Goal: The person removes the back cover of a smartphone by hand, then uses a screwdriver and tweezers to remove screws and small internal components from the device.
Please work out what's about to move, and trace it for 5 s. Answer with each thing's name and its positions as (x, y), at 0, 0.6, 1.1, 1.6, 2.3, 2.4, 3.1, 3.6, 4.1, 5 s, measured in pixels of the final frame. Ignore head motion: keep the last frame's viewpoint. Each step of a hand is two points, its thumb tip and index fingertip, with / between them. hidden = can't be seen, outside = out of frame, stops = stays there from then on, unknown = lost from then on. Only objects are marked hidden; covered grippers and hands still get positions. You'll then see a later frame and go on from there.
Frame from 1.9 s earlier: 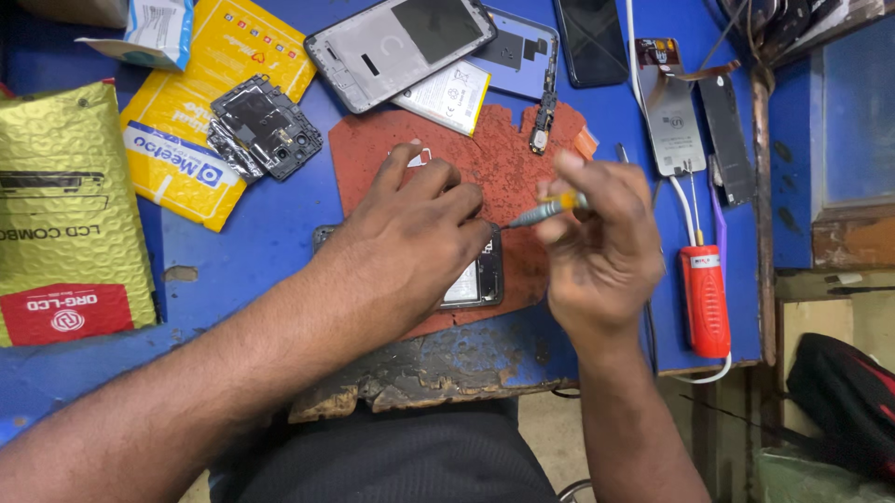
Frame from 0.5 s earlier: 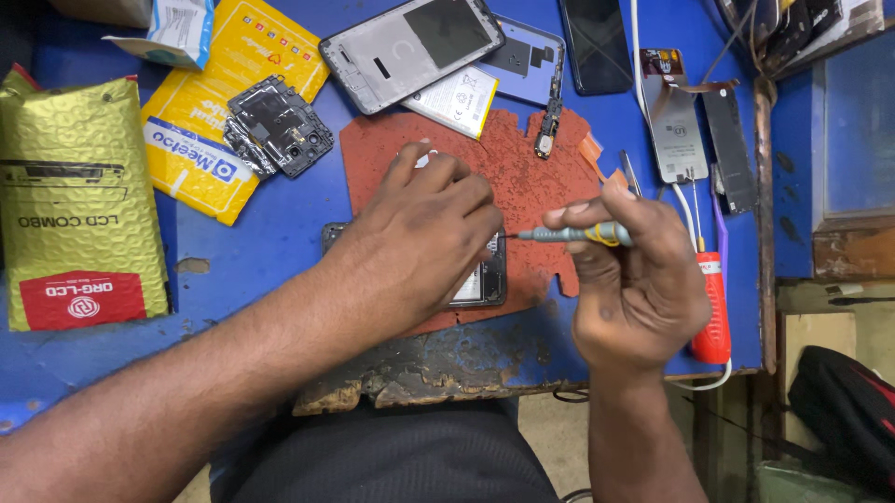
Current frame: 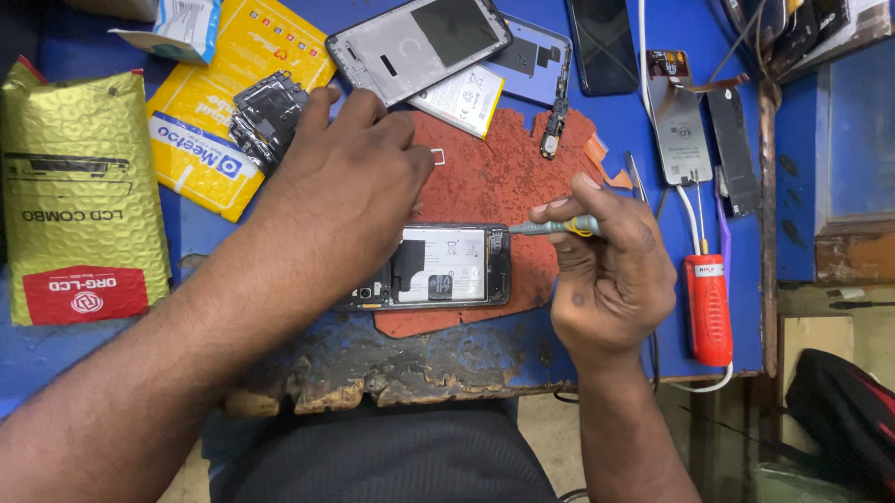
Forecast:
grey and yellow precision screwdriver: (555, 226) (543, 249) (550, 221) (537, 220) (544, 224) (547, 222) (544, 217) (558, 228) (598, 238) (610, 255)
opened black smartphone with exposed battery: (422, 265) (422, 265) (422, 265) (422, 265) (422, 265) (422, 265) (422, 265) (422, 265) (422, 265) (437, 280)
left hand: (404, 197)/(410, 173) (407, 187)/(401, 165) (453, 267)/(460, 222) (451, 255)/(460, 217) (460, 260)/(465, 219) (459, 263)/(464, 222) (462, 263)/(464, 220) (459, 267)/(465, 217) (403, 188)/(410, 179) (384, 348)/(377, 216)
right hand: (551, 222)/(579, 188) (533, 243)/(537, 224) (535, 218)/(570, 179) (526, 228)/(543, 186) (561, 213)/(561, 190) (565, 219)/(561, 194) (516, 240)/(561, 179) (550, 230)/(584, 188) (592, 240)/(667, 210) (601, 256)/(680, 231)

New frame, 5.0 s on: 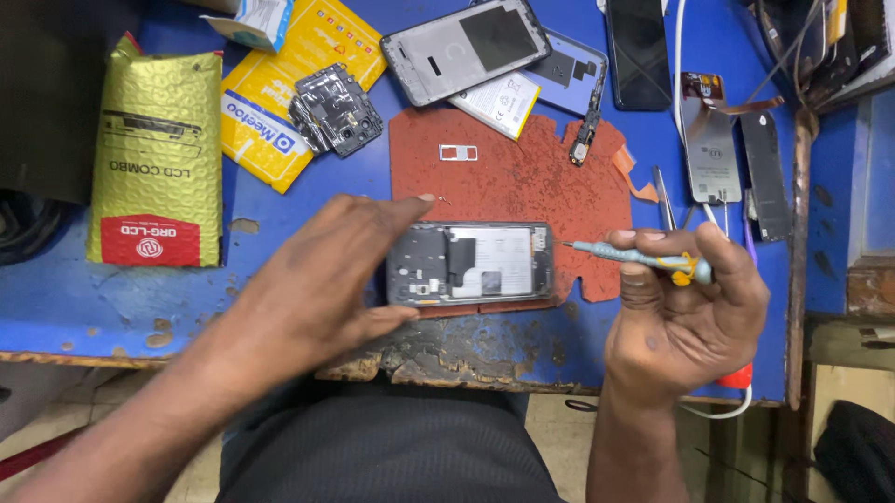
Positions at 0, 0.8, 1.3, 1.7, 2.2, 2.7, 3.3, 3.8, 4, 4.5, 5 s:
grey and yellow precision screwdriver: (636, 257) (533, 298) (535, 298) (510, 303) (509, 294) (514, 295) (514, 299) (521, 307) (513, 306) (508, 305) (468, 306)
opened black smartphone with exposed battery: (470, 263) (502, 263) stops
left hand: (412, 324)/(422, 197) (442, 320)/(450, 203) (444, 321)/(451, 204) (445, 322)/(449, 203) (442, 323)/(449, 202) (442, 323)/(449, 206) (442, 321)/(449, 206) (450, 327)/(458, 285) (441, 313)/(438, 295) (421, 294)/(422, 279) (402, 289)/(428, 266)
right hand: (627, 258)/(708, 238) (524, 305)/(557, 263) (530, 305)/(560, 264) (496, 340)/(528, 306) (533, 298)/(539, 282) (534, 318)/(538, 288) (523, 306)/(533, 281) (523, 318)/(569, 274) (510, 314)/(553, 273) (504, 305)/(527, 272) (476, 307)/(483, 298)

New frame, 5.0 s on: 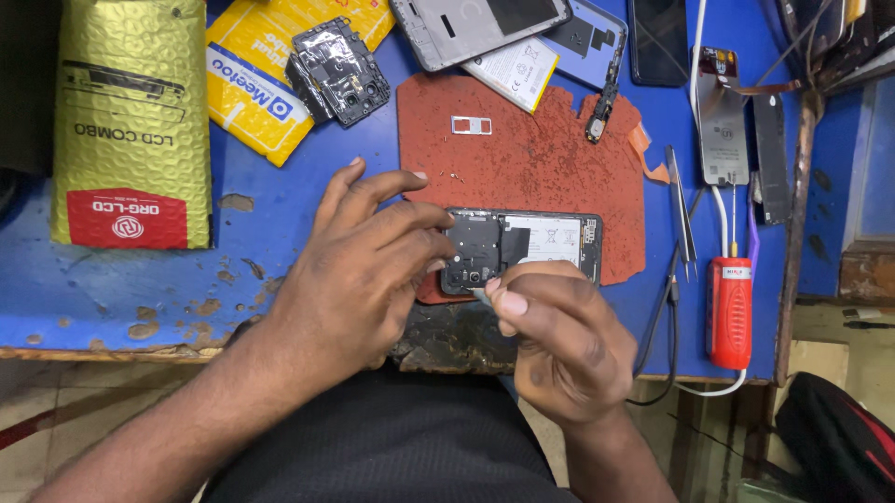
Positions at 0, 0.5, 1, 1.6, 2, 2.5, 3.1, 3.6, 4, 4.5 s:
grey and yellow precision screwdriver: (489, 298) (507, 321) (489, 293) (502, 291) (501, 295) (512, 298) (478, 276) (491, 278) (486, 272) (490, 267)
left hand: (413, 275)/(443, 252) (417, 287)/(440, 261) (423, 293)/(437, 268) (426, 293)/(439, 271) (436, 294)/(437, 273) (440, 301)/(439, 283) (433, 295)/(433, 271) stops
right hand: (495, 297)/(511, 291) (465, 338)/(474, 326) (521, 306)/(518, 288) (516, 294)/(524, 272) (483, 309)/(521, 270) (510, 308)/(554, 266) (489, 281)/(496, 265) (504, 279)/(493, 260) (501, 278)/(498, 243) (487, 282)/(502, 235)

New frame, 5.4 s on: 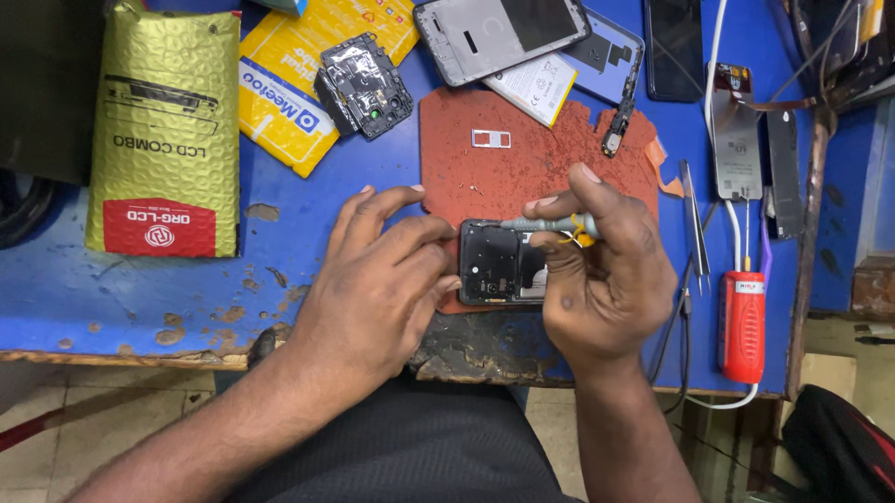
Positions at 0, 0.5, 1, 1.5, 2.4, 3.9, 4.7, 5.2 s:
grey and yellow precision screwdriver: (543, 225) (557, 222) (543, 222) (556, 216) (558, 214) (584, 228) (565, 226) (577, 223)
left hand: (449, 288)/(446, 264) (440, 283)/(447, 260) (468, 194)/(470, 188) (477, 201)/(483, 188) (470, 233)/(485, 214) (466, 206)/(474, 185) (478, 200)/(492, 177) (479, 239)/(499, 216)
right hand: (535, 225)/(580, 181) (547, 221)/(592, 178) (547, 214)/(554, 187) (552, 208)/(561, 174) (558, 216)/(571, 174) (564, 233)/(625, 183) (562, 239)/(577, 190) (591, 211)/(597, 187)

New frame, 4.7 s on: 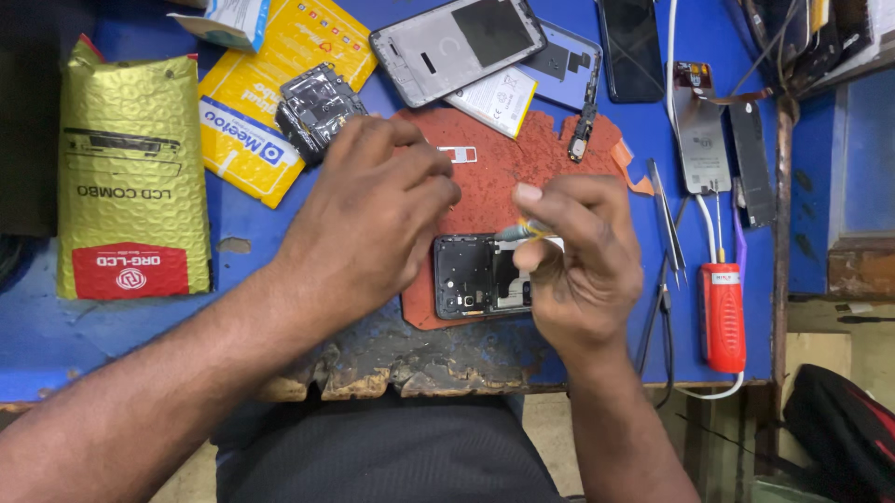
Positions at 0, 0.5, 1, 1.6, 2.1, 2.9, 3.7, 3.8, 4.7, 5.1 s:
grey and yellow precision screwdriver: (522, 232) (530, 228) (532, 235) (538, 229) (534, 236) (544, 260) (515, 274) (516, 272) (529, 265) (528, 260)
left hand: (437, 215)/(448, 192) (442, 252)/(458, 228) (441, 251)/(457, 227) (441, 251)/(461, 223) (437, 250)/(459, 224) (460, 247)/(465, 221) (475, 260)/(479, 240) (471, 255)/(475, 236) (450, 235)/(452, 211) (457, 268)/(455, 239)
right hand: (523, 245)/(528, 197) (544, 216)/(543, 193) (545, 239)/(538, 206) (532, 230)/(551, 189) (522, 237)/(553, 192) (530, 266)/(575, 222) (497, 290)/(534, 259) (526, 271)/(526, 257) (540, 253)/(543, 233) (533, 259)/(545, 227)

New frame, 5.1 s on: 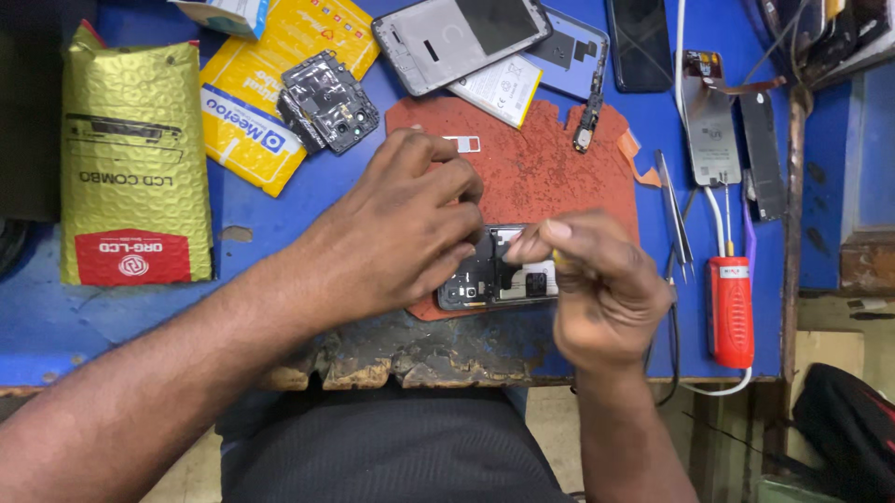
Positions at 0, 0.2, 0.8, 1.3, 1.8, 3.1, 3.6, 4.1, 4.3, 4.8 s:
grey and yellow precision screwdriver: (538, 254) (537, 253) (535, 253) (554, 262) (512, 259) (498, 256) (501, 254) (497, 250) (498, 250) (502, 258)
left hand: (465, 260)/(463, 231) (462, 260)/(464, 233) (465, 258)/(466, 233) (478, 273)/(480, 245) (441, 219)/(439, 182) (433, 218)/(443, 201) (434, 225)/(444, 205) stops
right hand: (544, 253)/(556, 221) (541, 256)/(559, 222) (504, 278)/(557, 220) (546, 265)/(596, 227) (505, 259)/(537, 218) (508, 245)/(508, 220) (515, 256)/(513, 234) (484, 274)/(512, 206) (480, 265)/(508, 212) (486, 261)/(516, 223)

